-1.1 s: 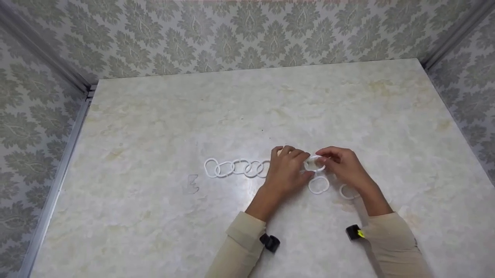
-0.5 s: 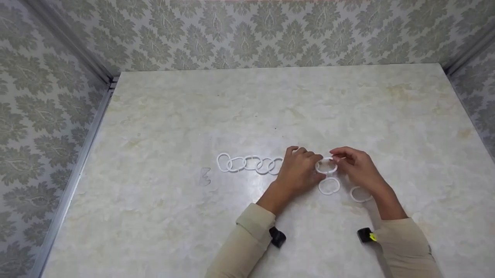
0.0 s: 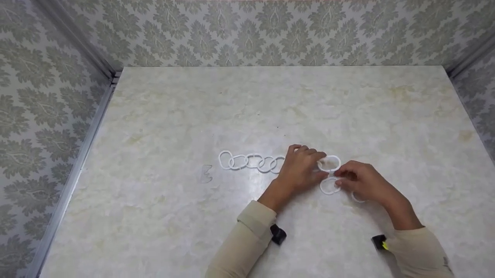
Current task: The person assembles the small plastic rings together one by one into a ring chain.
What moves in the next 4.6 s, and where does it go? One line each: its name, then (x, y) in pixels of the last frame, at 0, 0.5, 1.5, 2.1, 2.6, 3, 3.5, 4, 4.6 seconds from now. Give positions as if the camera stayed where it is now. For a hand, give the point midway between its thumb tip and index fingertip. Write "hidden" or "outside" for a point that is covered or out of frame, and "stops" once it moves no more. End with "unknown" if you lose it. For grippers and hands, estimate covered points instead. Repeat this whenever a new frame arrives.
white plastic ring: (330, 185) (336, 193) (338, 165) (336, 167) (334, 167) (333, 167) (334, 165) (343, 167) (345, 167)
left hand: (320, 162) (320, 162) (320, 165) (320, 165) (318, 165) (317, 165) (318, 166) (323, 163) (334, 162)
right hand: (331, 178) (332, 183) (338, 166) (336, 170) (333, 172) (331, 173) (335, 166) (344, 163) (344, 161)

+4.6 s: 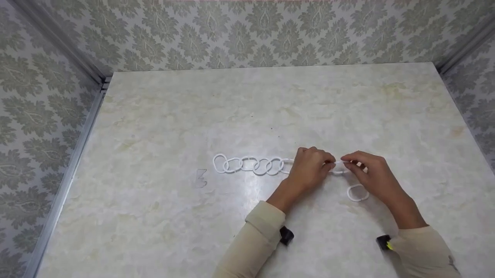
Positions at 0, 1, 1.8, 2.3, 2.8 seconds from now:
white plastic ring: (358, 193) (357, 194) (353, 177) (354, 165) (352, 165)
right hand: (339, 161) (353, 187) (352, 171) (352, 160) (350, 160)

